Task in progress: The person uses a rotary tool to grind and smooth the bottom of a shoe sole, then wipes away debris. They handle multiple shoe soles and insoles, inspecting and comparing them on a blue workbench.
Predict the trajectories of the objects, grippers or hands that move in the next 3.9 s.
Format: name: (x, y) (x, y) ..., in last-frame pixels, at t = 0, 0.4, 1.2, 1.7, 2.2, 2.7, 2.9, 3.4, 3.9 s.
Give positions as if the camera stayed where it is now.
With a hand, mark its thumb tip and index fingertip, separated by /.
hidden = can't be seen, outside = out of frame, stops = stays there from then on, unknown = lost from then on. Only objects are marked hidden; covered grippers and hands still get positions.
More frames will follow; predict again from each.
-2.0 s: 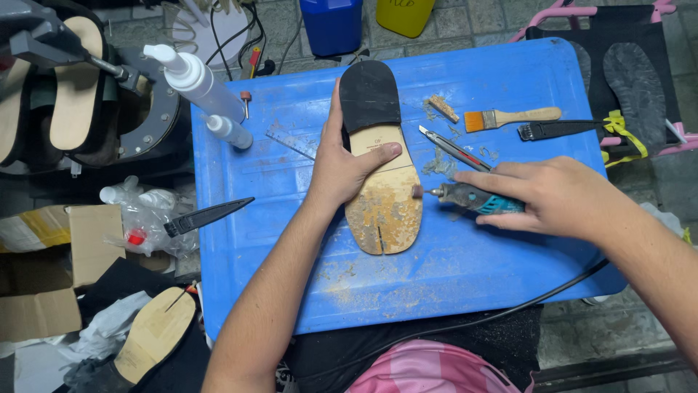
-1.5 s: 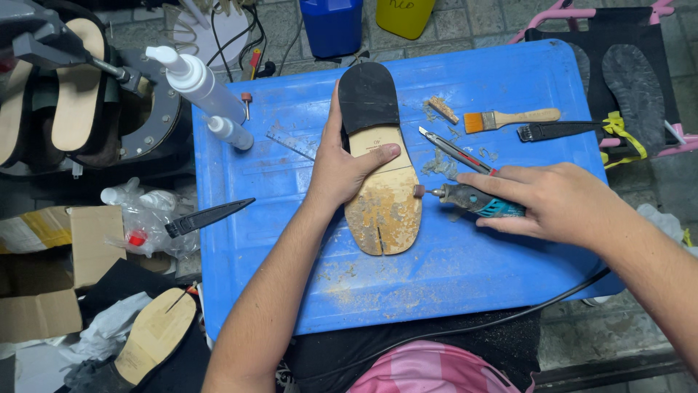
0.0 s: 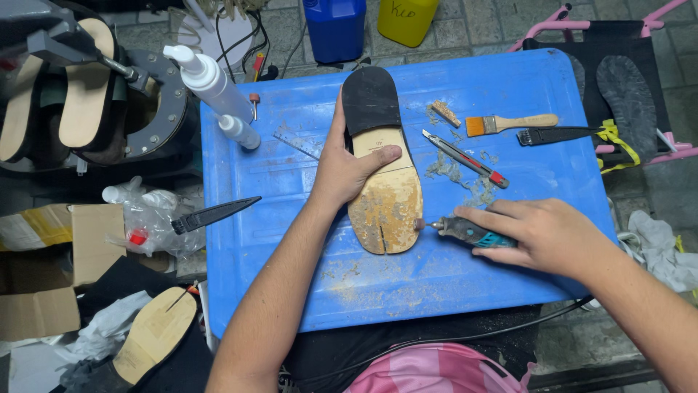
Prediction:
teal corded rotary tool: (496, 238) (490, 255) (459, 149) (465, 158) (461, 159) (477, 150) (489, 143) (503, 193) (494, 225)
left hand: (402, 150)/(343, 83) (397, 150)/(341, 85) (438, 208)/(420, 177) (435, 218)/(421, 185) (437, 220)/(416, 190) (428, 190)/(423, 171) (408, 179)/(388, 136) (395, 164)/(371, 102) (399, 169)/(372, 103)
right hand: (476, 259)/(454, 209) (471, 274)/(447, 227) (484, 117)/(462, 89) (484, 134)/(473, 106) (488, 135)/(470, 98) (508, 129)/(487, 90) (523, 118)/(502, 83) (473, 216)/(461, 159) (467, 246)/(453, 194)

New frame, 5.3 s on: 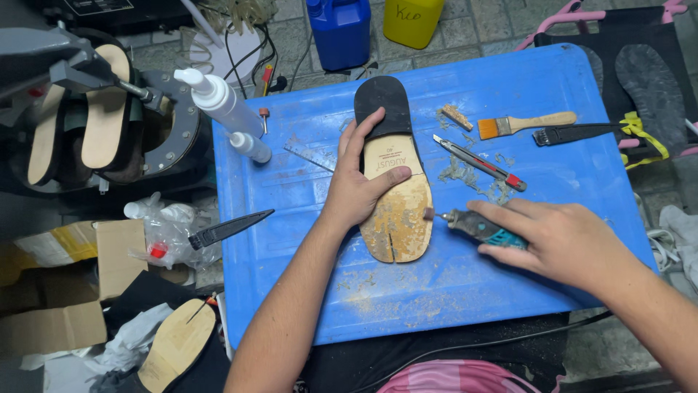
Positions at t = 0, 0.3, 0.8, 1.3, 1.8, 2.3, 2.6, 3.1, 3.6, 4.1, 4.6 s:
teal corded rotary tool: (507, 236) (505, 228) (503, 243) (500, 258) (500, 225) (498, 224) (495, 224) (489, 236) (490, 239) (490, 245) (501, 211)
right hand: (481, 256)/(467, 203) (480, 249)/(465, 194) (479, 262)/(464, 209) (476, 278)/(457, 226) (475, 246)/(462, 193) (476, 245)/(461, 193) (481, 242)/(462, 194) (471, 256)/(450, 207) (471, 259)/(451, 208) (470, 263)/(450, 215) (478, 231)/(469, 172)

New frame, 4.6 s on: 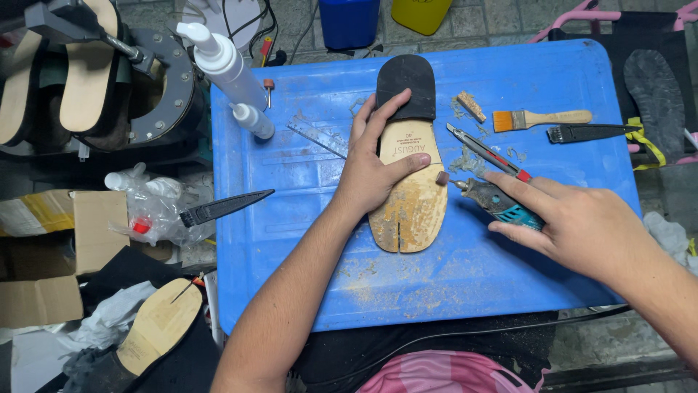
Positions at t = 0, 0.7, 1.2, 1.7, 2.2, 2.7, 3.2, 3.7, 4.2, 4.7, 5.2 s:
teal corded rotary tool: (517, 214) (507, 251) (499, 268) (490, 268) (496, 256) (498, 258) (492, 256) (491, 263) (494, 256) (495, 249) (495, 232)
right hand: (491, 233)/(488, 171) (481, 266)/(471, 210) (478, 284)/(455, 234) (469, 287)/(443, 235) (475, 274)/(454, 224) (476, 276)/(455, 227) (473, 275)/(449, 225) (480, 280)/(441, 234) (489, 271)/(444, 231) (491, 267)/(448, 224) (484, 250)/(447, 204)

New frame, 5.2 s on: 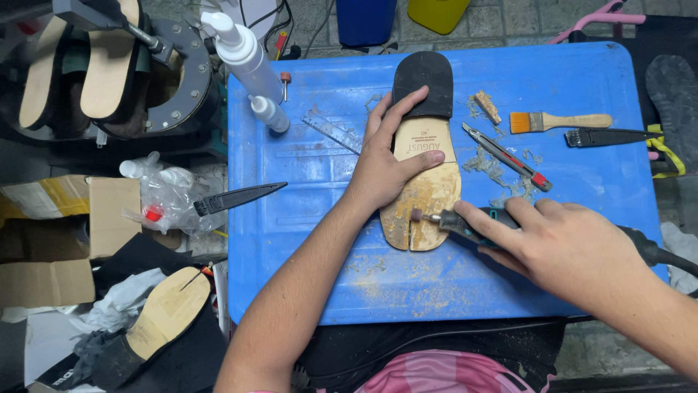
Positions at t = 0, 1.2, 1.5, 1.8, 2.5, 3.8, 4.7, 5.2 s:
sandal with tan sole and black heel: (422, 152) (419, 151) (406, 158) (421, 170) (388, 185) (389, 187) (374, 179) (377, 183)
teal corded rotary tool: (509, 233) (553, 259) (571, 246) (575, 233) (562, 246) (546, 216) (523, 229) (544, 210)
left hand: (446, 159)/(424, 92) (403, 132)/(434, 98) (410, 155)/(445, 145) (388, 172)/(422, 129) (394, 220)/(353, 153) (393, 221)/(354, 155) (385, 217)/(334, 152) (388, 219)/(341, 154)
right hand: (497, 250)/(461, 203) (543, 269)/(525, 216) (605, 245)/(535, 197) (611, 230)/(546, 184) (558, 255)/(541, 187) (515, 232)/(522, 160) (496, 250)/(498, 182) (514, 229)/(521, 152)

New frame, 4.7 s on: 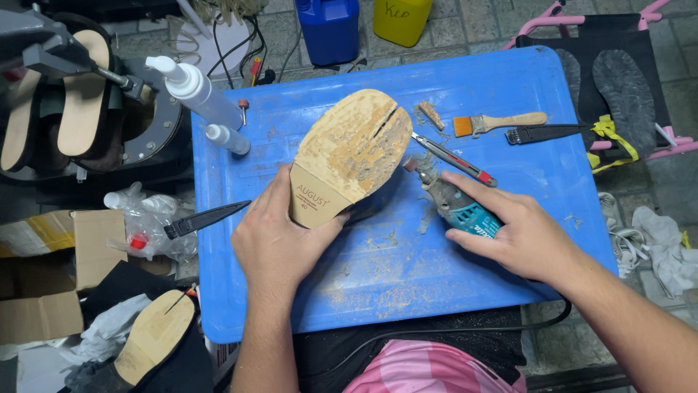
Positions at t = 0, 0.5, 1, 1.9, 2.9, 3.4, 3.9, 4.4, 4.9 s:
sandal with tan sole and black heel: (329, 184) (330, 188) (331, 187) (330, 184) (330, 182) (331, 181) (329, 179) (328, 182) (341, 193)
teal corded rotary tool: (476, 219) (484, 199) (476, 208) (449, 233) (440, 235) (429, 244) (436, 241) (447, 235) (485, 208)
right hand: (453, 241)/(450, 178) (460, 220)/(458, 148) (451, 228)/(447, 155) (428, 253)/(421, 182) (418, 251)/(418, 184) (407, 259)/(408, 192) (414, 257)/(417, 190) (424, 250)/(429, 182) (459, 224)/(466, 154)

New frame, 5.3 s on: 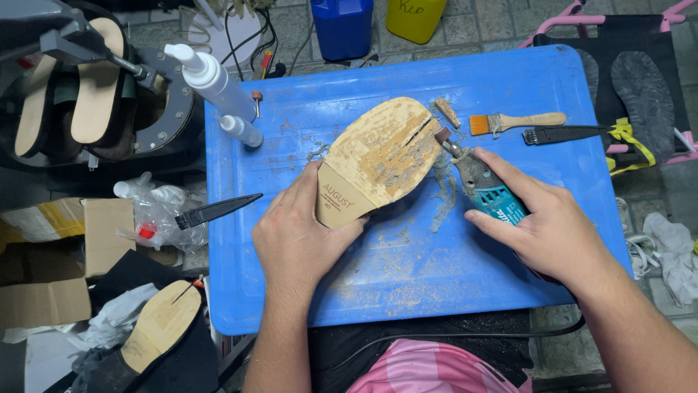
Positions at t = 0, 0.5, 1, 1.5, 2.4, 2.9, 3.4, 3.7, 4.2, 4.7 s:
teal corded rotary tool: (498, 203) (482, 221) (478, 225) (473, 232) (465, 232) (464, 234) (491, 206) (461, 234) (459, 232) (453, 236)
left hand: (363, 220)/(318, 160) (364, 222)/(317, 161) (364, 219)/(316, 160) (361, 217)/(317, 159) (358, 214)/(316, 159) (362, 210)/(312, 156) (358, 214)/(315, 157) (355, 212)/(315, 157) stops
right hand: (473, 223)/(481, 152) (458, 237)/(465, 171) (454, 241)/(461, 174) (448, 245)/(453, 176) (440, 243)/(448, 176) (441, 246)/(449, 179) (468, 221)/(473, 153) (441, 250)/(437, 182) (438, 245)/(442, 176) (434, 249)/(436, 181)

